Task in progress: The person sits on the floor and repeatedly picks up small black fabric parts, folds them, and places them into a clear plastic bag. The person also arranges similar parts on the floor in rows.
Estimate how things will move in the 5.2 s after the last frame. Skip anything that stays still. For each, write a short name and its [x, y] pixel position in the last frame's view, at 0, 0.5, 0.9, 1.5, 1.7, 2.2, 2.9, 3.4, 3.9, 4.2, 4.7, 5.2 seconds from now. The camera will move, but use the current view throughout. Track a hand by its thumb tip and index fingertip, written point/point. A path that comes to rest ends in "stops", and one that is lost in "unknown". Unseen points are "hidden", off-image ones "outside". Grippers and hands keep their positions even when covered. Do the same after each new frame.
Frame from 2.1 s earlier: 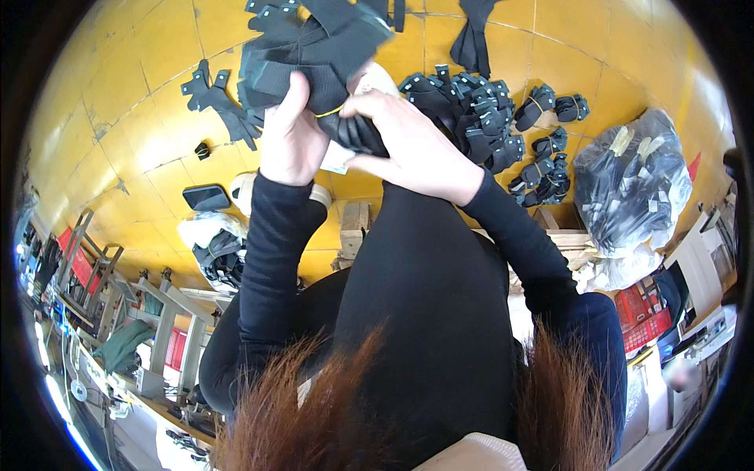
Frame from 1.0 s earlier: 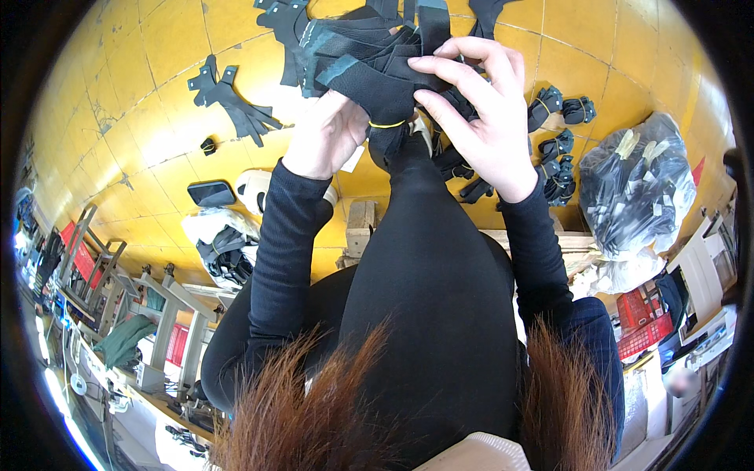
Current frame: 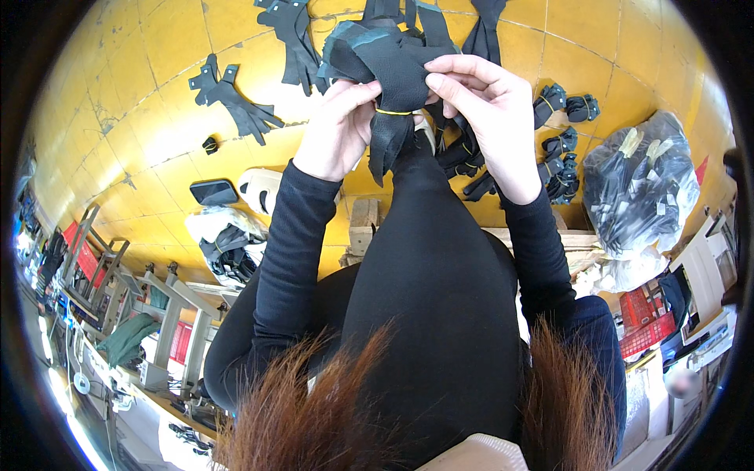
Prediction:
banded bundle of black fabric parts: [389, 80] [377, 85] [348, 108] [320, 109] [324, 107] [329, 92] [337, 81] [379, 69] [395, 73] [395, 72] [391, 71] [387, 74]
single black fabric part: hidden [422, 54] [428, 37] [390, 12] [390, 12] [390, 12] [390, 12] hidden hidden hidden hidden hidden
single black fabric part: hidden hidden hidden hidden hidden hidden [452, 6] [399, 88] [407, 96] [411, 97] [399, 123] [406, 127]
left hand: [366, 87]/[379, 68] [382, 97]/[395, 94] [352, 111]/[349, 115] [319, 111]/[324, 113] [323, 111]/[327, 114] [324, 113]/[334, 90] [347, 118]/[348, 86] [399, 116]/[404, 94] [414, 127]/[411, 93] [423, 142]/[420, 95] [405, 122]/[385, 124] [425, 138]/[418, 101]
right hand: [436, 84]/[428, 71] [419, 98]/[420, 85] [456, 21]/[458, 14] outside outside outside outside [422, 98]/[427, 81] [460, 74]/[468, 29] [453, 78]/[459, 40] [428, 133]/[428, 126] [436, 115]/[453, 103]

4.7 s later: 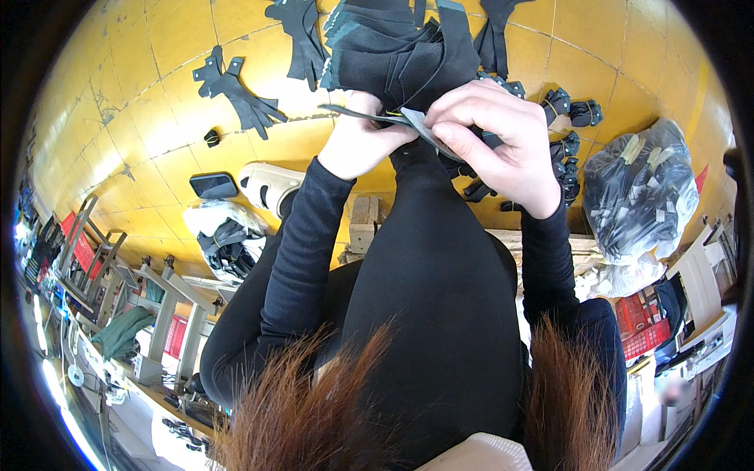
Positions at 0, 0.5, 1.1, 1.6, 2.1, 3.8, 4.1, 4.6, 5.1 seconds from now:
banded bundle of black fabric parts: [401, 68] [397, 71] [401, 71] [398, 72] [412, 75] [394, 79] [390, 75] [378, 74] [333, 86]
single black fabric part: [406, 120] [414, 125] [398, 144] [388, 156] [400, 145] [397, 91] [394, 87] [374, 79] hidden
left hand: [411, 120]/[391, 121] [431, 136]/[426, 100] [432, 137]/[427, 84] [419, 110]/[414, 65] [421, 125]/[415, 94] [403, 106]/[412, 74] [398, 94]/[406, 70] [388, 82]/[394, 66] [355, 96]/[345, 71]
right hand: [437, 131]/[438, 124] [446, 114]/[463, 102] [431, 120]/[449, 114] [448, 97]/[438, 53] [446, 100]/[440, 86] [472, 92]/[469, 76] [427, 112]/[429, 101] [412, 118]/[413, 112] [384, 143]/[394, 141]

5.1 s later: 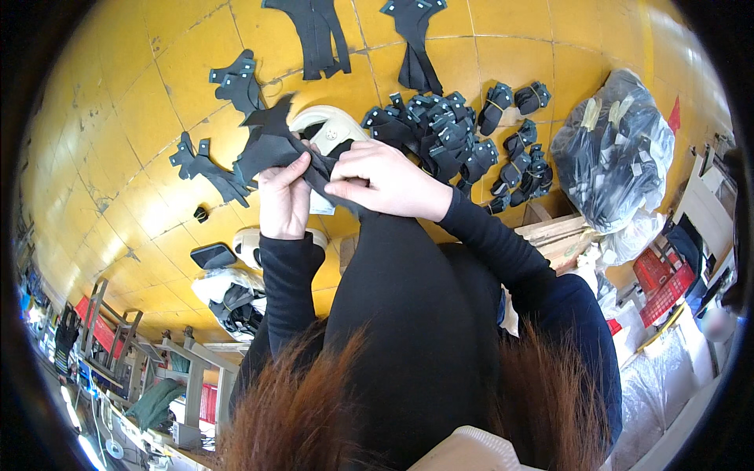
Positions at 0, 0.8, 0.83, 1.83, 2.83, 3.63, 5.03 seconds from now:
banded bundle of black fabric parts: [283, 153] [317, 122] [317, 121] [340, 140] [513, 178] [516, 172] hidden
banded bundle of black fabric parts: [477, 159] [477, 159] [477, 159] [477, 159] [477, 159] [475, 165] [500, 147]
left hand: [307, 155]/[293, 135] [340, 160]/[336, 131] [340, 161]/[336, 129] [341, 177]/[332, 134] [321, 168]/[322, 142] [335, 168]/[336, 144] [340, 164]/[341, 142]
right hand: [337, 192]/[346, 187] [379, 107]/[378, 121] [379, 107]/[378, 120] [366, 97]/[368, 96] [503, 187]/[519, 185] [440, 174]/[451, 184] [489, 172]/[491, 171]

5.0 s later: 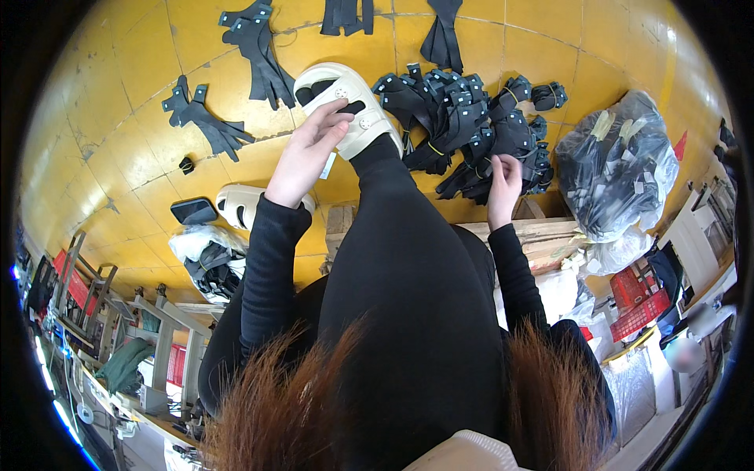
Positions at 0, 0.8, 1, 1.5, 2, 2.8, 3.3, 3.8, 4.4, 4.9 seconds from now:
banded bundle of black fabric parts: [459, 124] [461, 126] [461, 127] [496, 131] [492, 141] [492, 141] [492, 141] hidden hidden hidden
banded bundle of black fabric parts: [403, 100] [403, 100] [403, 100] [403, 100] [403, 100] [407, 102] [373, 82] [361, 86] stops
left hand: [346, 125]/[349, 103] [350, 121]/[353, 100] [351, 121]/[354, 99] [344, 123]/[347, 101] [352, 120]/[355, 100] [386, 130]/[387, 115] [342, 82]/[387, 84] [372, 97]/[388, 82] [384, 124]/[384, 96] [357, 136]/[359, 124]
right hand: [491, 159]/[493, 159] [432, 147]/[450, 171] [431, 144]/[454, 167] [504, 159]/[513, 154] [414, 153]/[410, 137] [409, 138]/[414, 114] [403, 133]/[400, 91] [428, 100]/[426, 77] [390, 96]/[392, 63] [396, 134]/[390, 137]

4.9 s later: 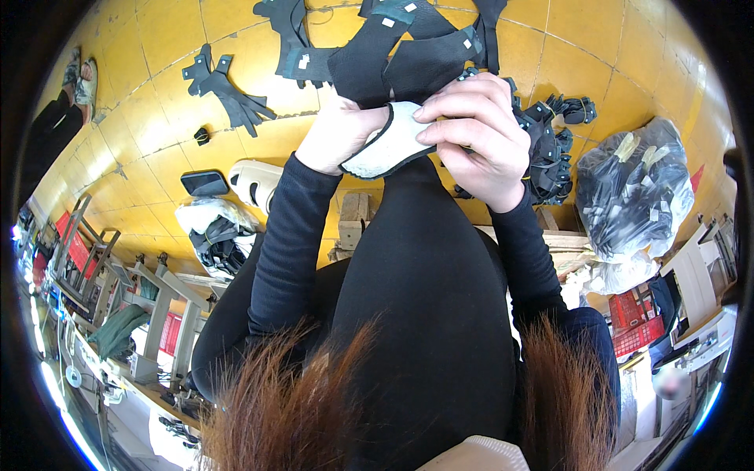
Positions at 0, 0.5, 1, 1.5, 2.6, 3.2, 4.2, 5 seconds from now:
banded bundle of black fabric parts: [395, 73] [378, 71] [384, 71] [382, 74] [399, 84] [405, 71] [527, 81] [542, 130]
banded bundle of black fabric parts: [478, 111] [478, 111] [478, 111] [478, 111] [478, 111] [478, 111] [478, 111] [429, 73]
left hand: [386, 125]/[388, 114] [391, 122]/[398, 101] [388, 116]/[396, 89] [382, 109]/[394, 66] [393, 114]/[394, 91] [363, 76]/[372, 65] [345, 71]/[357, 56] [403, 97]/[404, 71]
right hand: [431, 130]/[427, 133] [427, 104]/[431, 91] [433, 104]/[436, 90] [463, 101]/[465, 37] [456, 75]/[454, 45] [487, 58]/[465, 40] [524, 88]/[515, 78] [424, 120]/[427, 97]

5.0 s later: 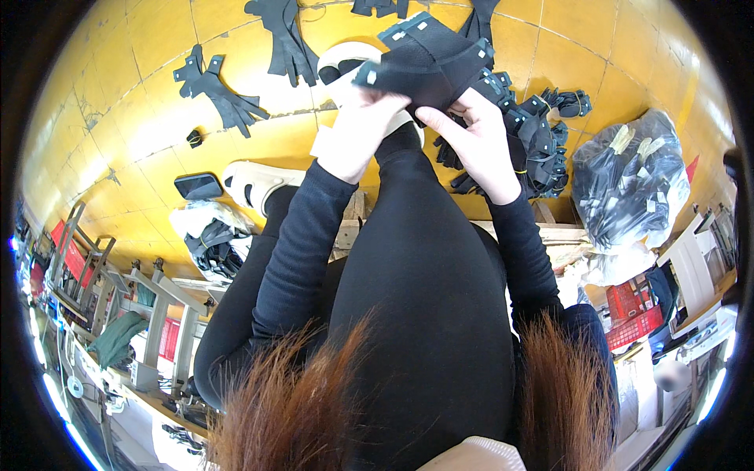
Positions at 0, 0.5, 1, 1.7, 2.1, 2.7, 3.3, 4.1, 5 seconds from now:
single black fabric part: [381, 7] [381, 7] [381, 7] [381, 7] [381, 7] [381, 7] [381, 7] outside [404, 61]
banded bundle of black fabric parts: [429, 68] [436, 64] [426, 71] [423, 75] [437, 78] [456, 99] [444, 101] stops
single black fabric part: hidden [410, 56] [385, 58] [357, 58] [367, 54] [272, 50] [332, 24] [341, 7] [405, 80]
left hand: [399, 93]/[400, 66] [359, 56]/[370, 46] [343, 58]/[348, 57] [312, 54]/[313, 55] [320, 53]/[314, 54] [229, 62]/[231, 55] [317, 34]/[313, 31] [352, 31]/[342, 38] [402, 71]/[378, 22]
right hand: [421, 116]/[424, 92] [425, 106]/[427, 85] [412, 117]/[414, 92] [410, 117]/[412, 90] [418, 122]/[418, 92] [447, 137]/[446, 127] outside [397, 65]/[388, 18] [407, 19]/[397, 3]

